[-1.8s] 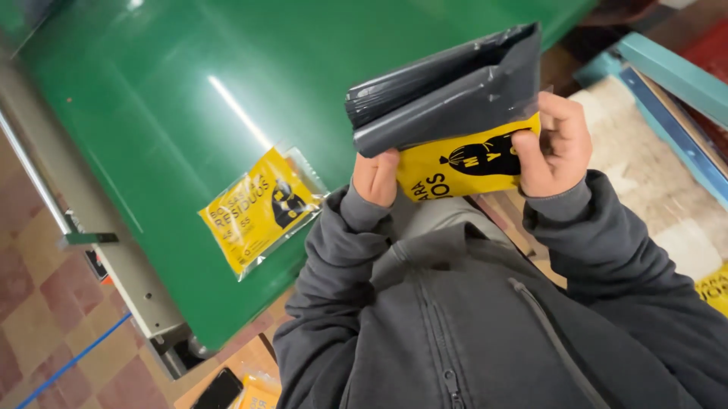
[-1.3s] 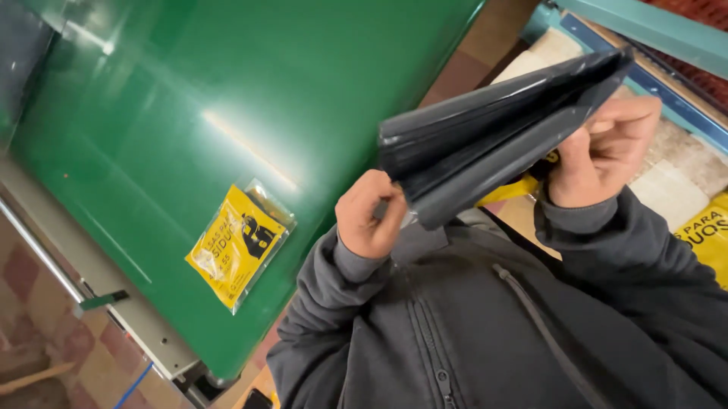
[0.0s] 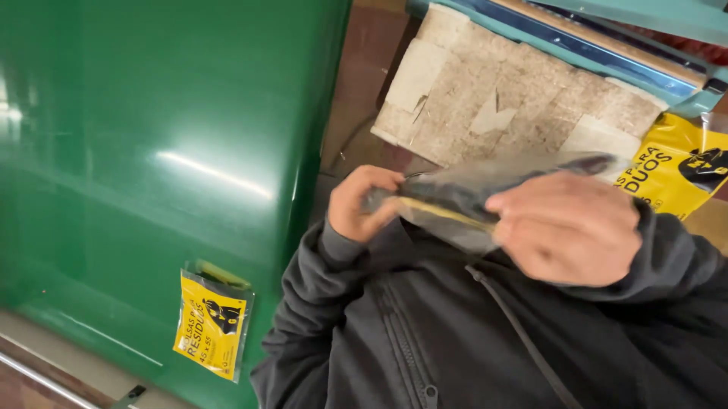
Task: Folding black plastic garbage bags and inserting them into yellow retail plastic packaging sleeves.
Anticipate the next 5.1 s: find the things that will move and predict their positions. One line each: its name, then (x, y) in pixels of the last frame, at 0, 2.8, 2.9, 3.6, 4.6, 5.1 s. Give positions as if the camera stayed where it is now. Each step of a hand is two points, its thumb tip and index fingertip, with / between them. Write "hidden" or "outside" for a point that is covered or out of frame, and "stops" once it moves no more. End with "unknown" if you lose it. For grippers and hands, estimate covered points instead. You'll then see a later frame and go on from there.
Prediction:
yellow printed bag package: (478, 214) (517, 84) (514, 85) (493, 53) (493, 53) (493, 46)
yellow printed bag package: (213, 322) (229, 293) (227, 306) (589, 163) (620, 98) (627, 94)
left hand: (402, 212)/(391, 183) (199, 268)/(194, 265) (194, 276)/(191, 278) (564, 97)/(558, 101) (631, 17)/(616, 7) (610, 64)/(601, 12)
right hand: (502, 228)/(515, 231) (551, 110)/(556, 89) (500, 161)/(499, 141) (694, 155)/(697, 159) outside outside

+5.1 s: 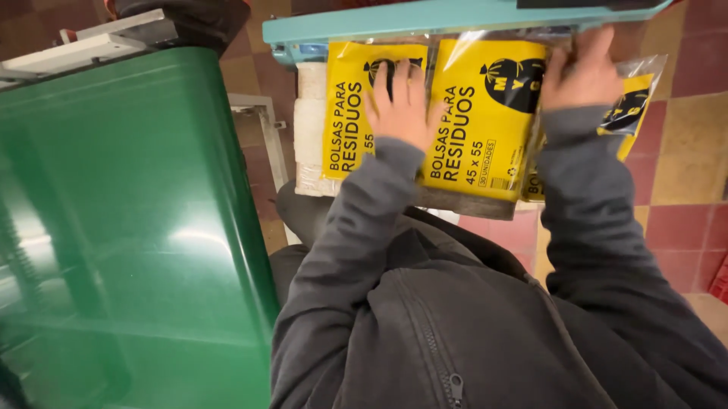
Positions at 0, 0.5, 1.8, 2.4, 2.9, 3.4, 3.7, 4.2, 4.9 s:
yellow printed bag package: (364, 108) (370, 110) (395, 124) (403, 126) (407, 126) (410, 118) (411, 94) (399, 117) (366, 139)
yellow printed bag package: (483, 119) (481, 129) (481, 129) (481, 129) (481, 129) (481, 129) (481, 129) (482, 122) (414, 144)
teal heat sealer arm: (461, 17) (462, 24) hidden hidden hidden hidden (449, 49) (413, 61) (413, 61)
left hand: (446, 107)/(415, 70) (475, 145)/(444, 87) (420, 147)/(375, 99) (393, 163)/(349, 121) (384, 173)/(343, 136) (368, 121)/(321, 106) (369, 108)/(332, 93) (365, 137)/(350, 125) (352, 156)/(342, 146)
right hand: (570, 58)/(592, 43) (510, 25)/(527, 9) unknown

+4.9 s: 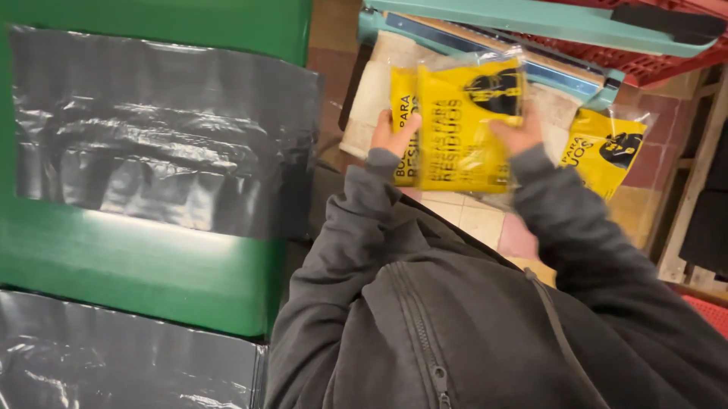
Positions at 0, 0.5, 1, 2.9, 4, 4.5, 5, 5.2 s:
yellow printed bag package: (407, 119) (429, 60) hidden hidden hidden hidden hidden hidden
yellow printed bag package: (469, 123) (482, 81) hidden hidden hidden hidden hidden hidden
stack of black garbage bags: (165, 131) (165, 131) (155, 134) (158, 171) (166, 184) (190, 176) (168, 218) (170, 267)
stack of black garbage bags: (125, 361) (125, 361) (125, 361) (125, 361) (125, 361) (125, 361) (125, 361) outside
left hand: (413, 121)/(401, 112) (446, 103)/(426, 53) (338, 193)/(307, 156) (154, 232)/(162, 239) (234, 243)/(189, 233) (200, 198)/(206, 199) (198, 250)/(178, 263) (268, 358)/(221, 380)
right hand: (492, 125)/(505, 102) (510, 95)/(506, 77) unknown

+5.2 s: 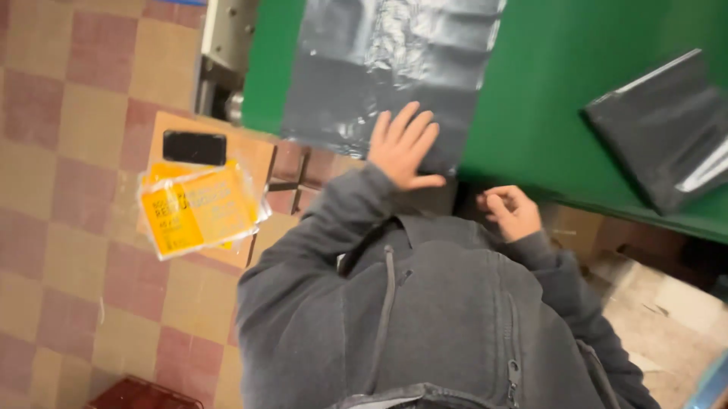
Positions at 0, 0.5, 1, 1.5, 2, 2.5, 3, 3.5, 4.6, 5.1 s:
stack of black garbage bags: (392, 62) (387, 78) (423, 46) (428, 33) (422, 50) (418, 68) (418, 96) (436, 112) (554, 146) (517, 122)
left hand: (443, 179)/(432, 126) (301, 132)/(308, 112) (337, 20)/(332, 12) (325, 2)/outside (335, 14)/(326, 11) (355, 15)/outside (364, 155)/(361, 94) (359, 158)/(371, 141) (538, 85)/(530, 69) (255, 205)/(240, 207)
right hand: (498, 195)/(499, 195) (412, 167)/(418, 131) (495, 22)/(505, 9) outside outside (460, 71)/(471, 66) (423, 99)/(442, 50) (397, 184)/(402, 132) unknown

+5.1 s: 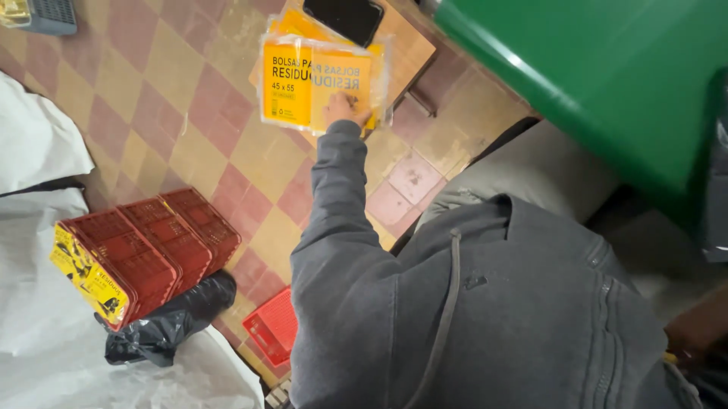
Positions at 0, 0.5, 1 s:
empty yellow packaging sleeve: (321, 82) (360, 54) outside
left hand: (368, 102)/(352, 96) (352, 75)/(351, 75) outside

